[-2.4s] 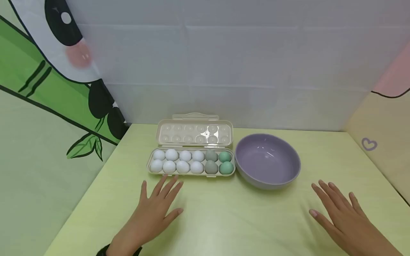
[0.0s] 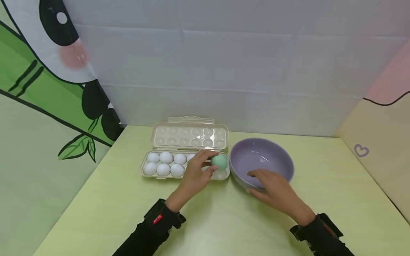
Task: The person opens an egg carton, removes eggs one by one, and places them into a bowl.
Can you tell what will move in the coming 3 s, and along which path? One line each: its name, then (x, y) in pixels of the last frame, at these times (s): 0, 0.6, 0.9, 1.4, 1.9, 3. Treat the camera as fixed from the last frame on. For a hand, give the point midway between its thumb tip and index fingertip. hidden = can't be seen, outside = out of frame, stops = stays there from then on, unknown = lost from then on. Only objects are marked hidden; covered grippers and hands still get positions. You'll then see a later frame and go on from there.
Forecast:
green egg: (219, 162) (228, 164) (232, 164) (258, 150) (263, 159) (261, 165)
right hand: (241, 182) (222, 166) (225, 165) (249, 151) (256, 161) (253, 166)

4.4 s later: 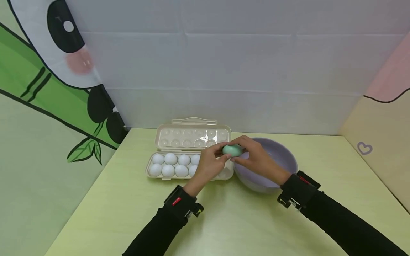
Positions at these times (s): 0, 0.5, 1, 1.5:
green egg: (233, 150) (245, 139) (263, 138) (265, 148)
left hand: (224, 149) (218, 144) (205, 160) (208, 165)
right hand: (224, 153) (236, 141) (254, 139) (257, 148)

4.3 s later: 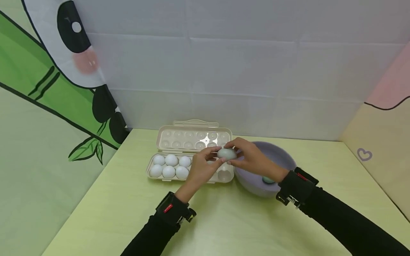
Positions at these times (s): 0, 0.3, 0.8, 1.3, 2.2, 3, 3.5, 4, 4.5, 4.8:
grey egg: (227, 154) (234, 151) (251, 143) (254, 157) (252, 164) (255, 168) stops
grey egg: (213, 161) (213, 161) (214, 158) (214, 158) (216, 151) (225, 147) (235, 145) (257, 140) (260, 149) (253, 155)
left hand: (218, 153) (208, 153) (208, 153) (209, 156) (210, 150) (216, 145) (225, 143) (200, 153) (195, 166) (196, 168)
right hand: (221, 155) (228, 152) (245, 144) (248, 157) (247, 163) (230, 147) (229, 146) (251, 142) (253, 150) (246, 154)

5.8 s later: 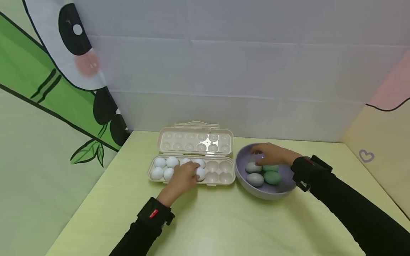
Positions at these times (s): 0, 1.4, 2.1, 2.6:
white egg: (200, 174) (232, 165) (246, 147) (255, 142)
left hand: (193, 171) (222, 162) (205, 155) (200, 158)
right hand: (247, 158) (223, 166) (238, 149) (248, 143)

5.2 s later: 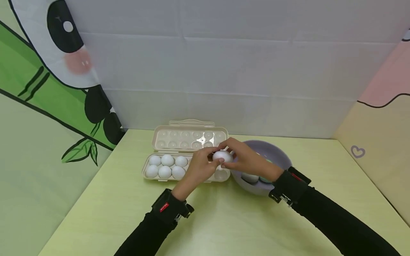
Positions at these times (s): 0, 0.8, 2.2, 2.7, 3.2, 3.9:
white egg: (222, 157) (236, 152) (263, 155) (262, 159) (264, 164) hidden
white egg: (178, 172) (178, 172) (182, 173) (181, 173) (181, 171) (213, 157)
left hand: (216, 155) (207, 161) (172, 175) (171, 175) (173, 172) (206, 155)
right hand: (214, 158) (229, 152) (256, 156) (255, 160) (254, 155) (225, 157)

